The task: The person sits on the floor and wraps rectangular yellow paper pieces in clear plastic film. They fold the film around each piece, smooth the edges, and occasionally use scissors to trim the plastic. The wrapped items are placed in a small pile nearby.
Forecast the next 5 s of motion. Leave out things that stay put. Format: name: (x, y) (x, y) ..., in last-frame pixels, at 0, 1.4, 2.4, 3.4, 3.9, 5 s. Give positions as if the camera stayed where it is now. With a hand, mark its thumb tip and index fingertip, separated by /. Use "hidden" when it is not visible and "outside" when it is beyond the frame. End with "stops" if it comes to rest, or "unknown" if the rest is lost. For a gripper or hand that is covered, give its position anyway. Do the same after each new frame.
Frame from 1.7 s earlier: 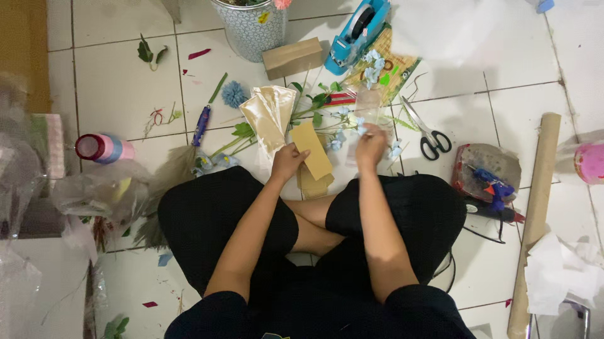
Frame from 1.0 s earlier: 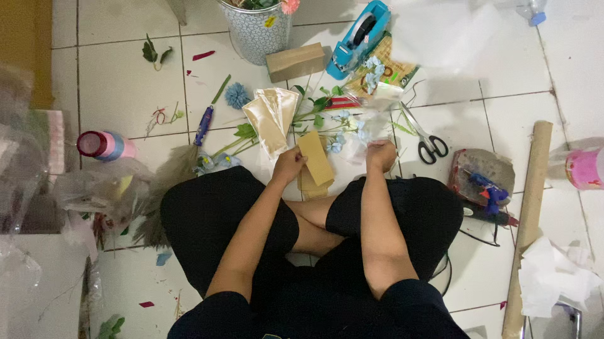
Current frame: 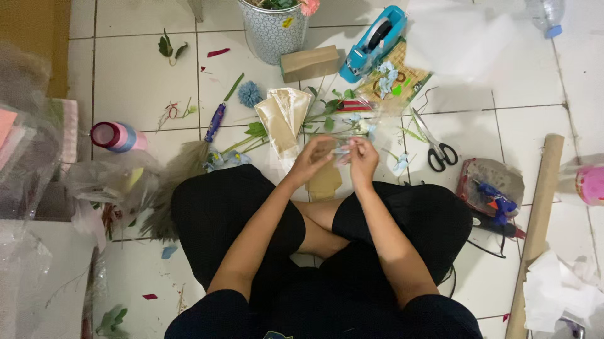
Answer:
yellow rectangular paper piece: (323, 171) (323, 171) (320, 156) (313, 149) (311, 144) (308, 136)
clear plastic sleeve: (342, 151) (297, 150) (296, 151) (292, 127) (293, 121) (297, 121)
left hand: (332, 157)/(330, 138) (299, 136)/(299, 130) (301, 137)/(300, 130) (300, 140)/(293, 125) (303, 142)/(297, 124) (311, 146)/(307, 131)
right hand: (352, 141)/(350, 138) (327, 166)/(338, 148) (326, 151)/(325, 151) (324, 153)/(323, 157) (326, 152)/(325, 153) (330, 151)/(327, 153)

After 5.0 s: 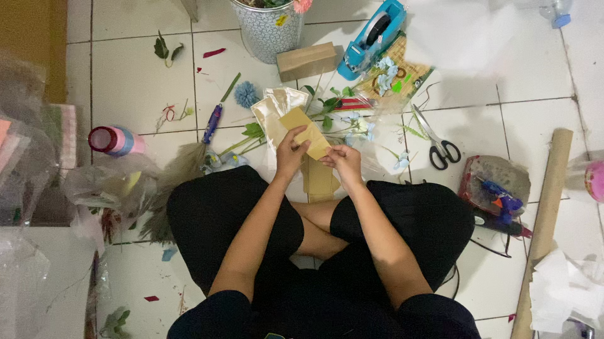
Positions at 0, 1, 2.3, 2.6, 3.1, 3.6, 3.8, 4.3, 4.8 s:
clear plastic sleeve: (294, 118) (291, 122) (289, 114) (299, 113) (296, 106) (292, 118) (294, 119) (297, 120) (294, 129)
left hand: (309, 143)/(305, 128) (291, 135)/(282, 119) (299, 137)/(297, 124) (311, 141)/(310, 126) (311, 143)/(311, 128) (295, 132)/(293, 120) (297, 134)/(297, 122) (301, 136)/(301, 124) (295, 132)/(295, 122)

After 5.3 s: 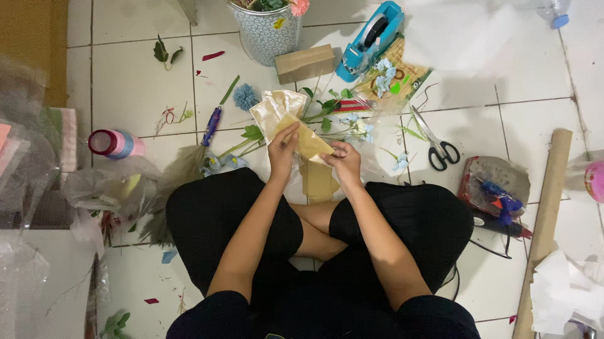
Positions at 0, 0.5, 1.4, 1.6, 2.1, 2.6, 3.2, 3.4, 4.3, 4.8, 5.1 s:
yellow rectangular paper piece: (305, 139) (303, 140) (301, 136) (302, 137) (301, 136) (300, 136) (299, 133) (298, 132) (295, 130) (295, 140) (296, 139)
clear plastic sleeve: (295, 131) (294, 132) (295, 132) (296, 133) (297, 134) (297, 134) (297, 132) (297, 132) (295, 131) (296, 143) (298, 145)
left hand: (297, 134)/(297, 124) (292, 136)/(290, 122) (293, 133)/(290, 121) (295, 135)/(294, 124) (295, 135)/(295, 126) (297, 136)/(298, 125) (308, 140)/(307, 129) (311, 143)/(313, 132) (309, 147)/(312, 132) (294, 132)/(293, 129) (297, 136)/(297, 138)
right hand: (322, 154)/(331, 144) (323, 155)/(329, 144) (324, 153)/(335, 139) (325, 152)/(338, 138) (325, 153)/(336, 140) (327, 151)/(334, 140) (327, 151)/(334, 140) (327, 151)/(333, 140) (318, 154)/(322, 155) (312, 159)/(314, 163) (307, 164)/(307, 167)

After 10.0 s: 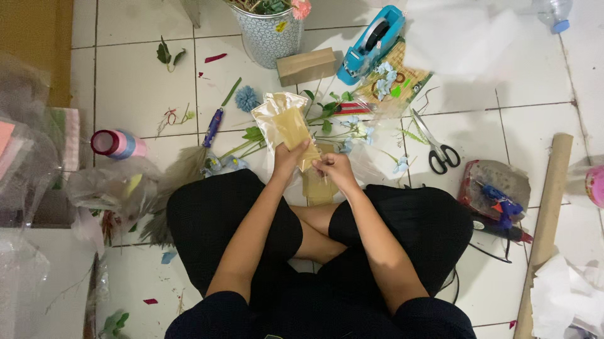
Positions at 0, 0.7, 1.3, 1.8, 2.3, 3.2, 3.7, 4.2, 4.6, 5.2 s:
left hand: (306, 141)/(307, 140) (309, 143)/(311, 143) (300, 138)/(304, 140) (301, 140)/(303, 140) (303, 141)/(306, 140) (307, 141)/(307, 140) (304, 140)/(304, 142) (307, 143)/(307, 142) (303, 138)/(305, 137) (293, 134)/(296, 130)

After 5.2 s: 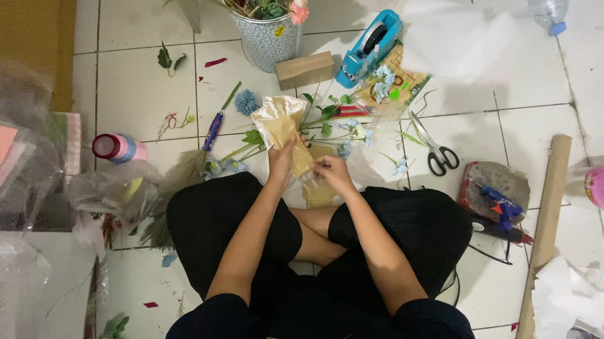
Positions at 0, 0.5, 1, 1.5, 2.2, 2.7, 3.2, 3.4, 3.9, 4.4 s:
yellow rectangular paper piece: (290, 144) (289, 141) (294, 134) (295, 134) (295, 134) (301, 117) (297, 119) (281, 119) (277, 123) (277, 123)
clear plastic sleeve: (293, 150) (293, 148) (299, 144) (300, 144) (299, 143) (305, 131) (300, 130) (285, 131) (279, 131) (279, 131)
left hand: (293, 137)/(296, 132) (300, 141)/(302, 136) (305, 144)/(303, 142) (309, 146)/(309, 145) (309, 147)/(309, 148) (309, 148)/(309, 149) (295, 153)/(300, 137) (283, 156)/(288, 140) (293, 157)/(288, 143) (301, 156)/(303, 143)
right hand: (312, 165)/(312, 167) (314, 163)/(315, 158) (316, 161)/(313, 159) (318, 158)/(318, 162) (317, 159)/(318, 162) (324, 151)/(323, 151) (320, 161)/(318, 154) (318, 165)/(315, 156) (317, 181)/(333, 154) (333, 160)/(334, 159)

